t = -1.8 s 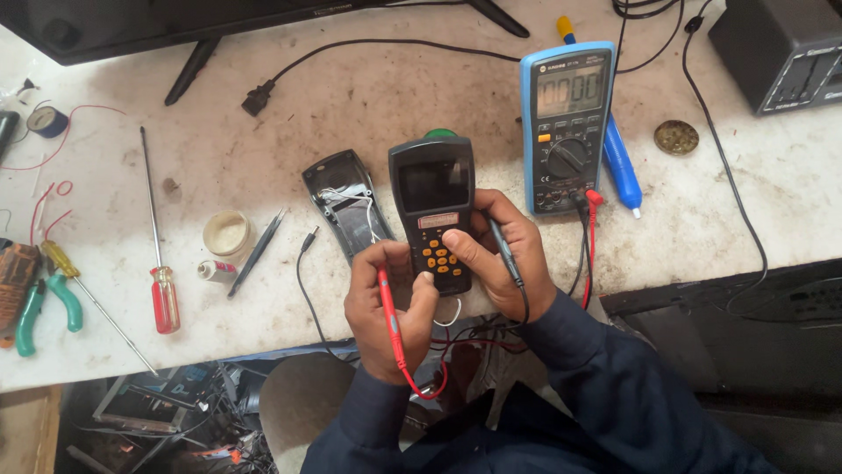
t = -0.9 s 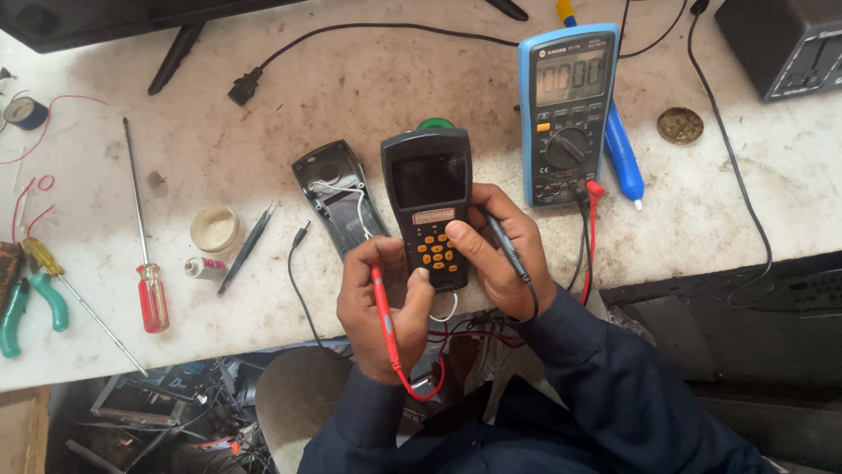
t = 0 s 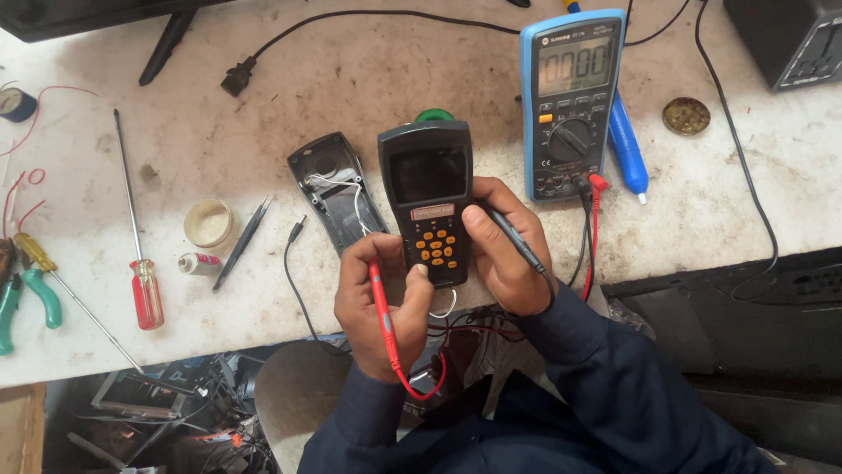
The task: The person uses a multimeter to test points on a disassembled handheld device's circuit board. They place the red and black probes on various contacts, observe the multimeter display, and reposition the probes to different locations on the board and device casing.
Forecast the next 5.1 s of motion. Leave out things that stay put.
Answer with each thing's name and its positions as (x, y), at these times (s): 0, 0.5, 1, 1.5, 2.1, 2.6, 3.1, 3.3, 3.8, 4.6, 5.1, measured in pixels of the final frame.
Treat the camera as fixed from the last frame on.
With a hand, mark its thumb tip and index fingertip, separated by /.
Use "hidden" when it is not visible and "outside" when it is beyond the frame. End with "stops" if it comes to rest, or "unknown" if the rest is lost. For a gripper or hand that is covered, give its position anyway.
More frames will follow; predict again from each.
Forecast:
handheld device with orange buttons and blue circuit board: (429, 204) (430, 205) (430, 204) (429, 201) (409, 189) (439, 190) (495, 254) (498, 264) (485, 268) (466, 274) (466, 274)
red multimeter probe: (383, 311) (383, 312) (383, 312) (379, 317) (360, 312) (382, 302) (432, 365) (438, 371) (371, 320) (307, 416) (321, 355)
black multimeter probe: (513, 237) (515, 238) (513, 239) (512, 244) (705, 209) (656, 179) (656, 179) (656, 179) (656, 179) (656, 179) (759, 248)
left hand: (420, 269)/(395, 241) (421, 269)/(396, 242) (421, 268)/(396, 242) (420, 269)/(393, 242) (410, 264)/(380, 241) (429, 255)/(404, 232) (448, 315)/(448, 306) (454, 328)/(456, 317) (379, 275)/(379, 253) (331, 342)/(334, 302) (351, 309)/(332, 273)
right hand: (472, 213)/(450, 186) (469, 225)/(450, 185) (464, 226)/(450, 186) (460, 224)/(449, 183) (690, 215)/(667, 169) (653, 153)/(690, 80) (570, 223)/(534, 197) (559, 251)/(538, 212) (533, 297)/(525, 237) (675, 247)/(640, 213) (732, 251)/(736, 230)

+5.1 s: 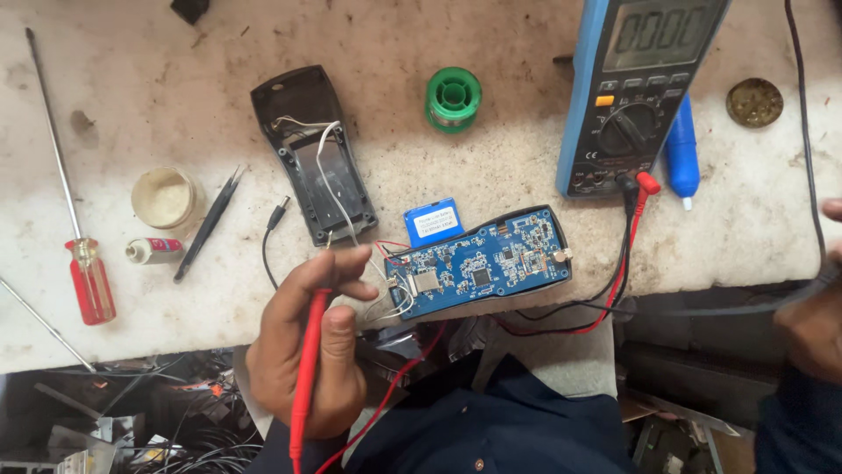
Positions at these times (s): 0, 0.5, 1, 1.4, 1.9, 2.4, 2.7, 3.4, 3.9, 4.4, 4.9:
red multimeter probe: (308, 362) (326, 338) (310, 325) (321, 327) (341, 343) (359, 341) (362, 326) (362, 310) (354, 335) (388, 359) (388, 359)
black multimeter probe: (830, 267) (638, 270) (654, 256) (694, 258) (684, 267) (683, 267) (693, 265) stops
left hand: (344, 308)/(320, 260) (388, 294)/(371, 267) (366, 305)/(374, 273) (373, 304)/(378, 275) (401, 304)/(404, 288) (413, 294)/(413, 279) (416, 284)/(416, 272) (417, 278)/(414, 269) (405, 290)/(400, 278) (421, 301)/(421, 281) (421, 298)/(419, 282)
right hand: (771, 251)/(784, 231) (620, 277)/(633, 247) (600, 253)/(616, 227) (642, 282)/(651, 249) (623, 284)/(632, 254) (619, 282)/(633, 253) (614, 283)/(625, 255) (608, 281)/(618, 255) stops

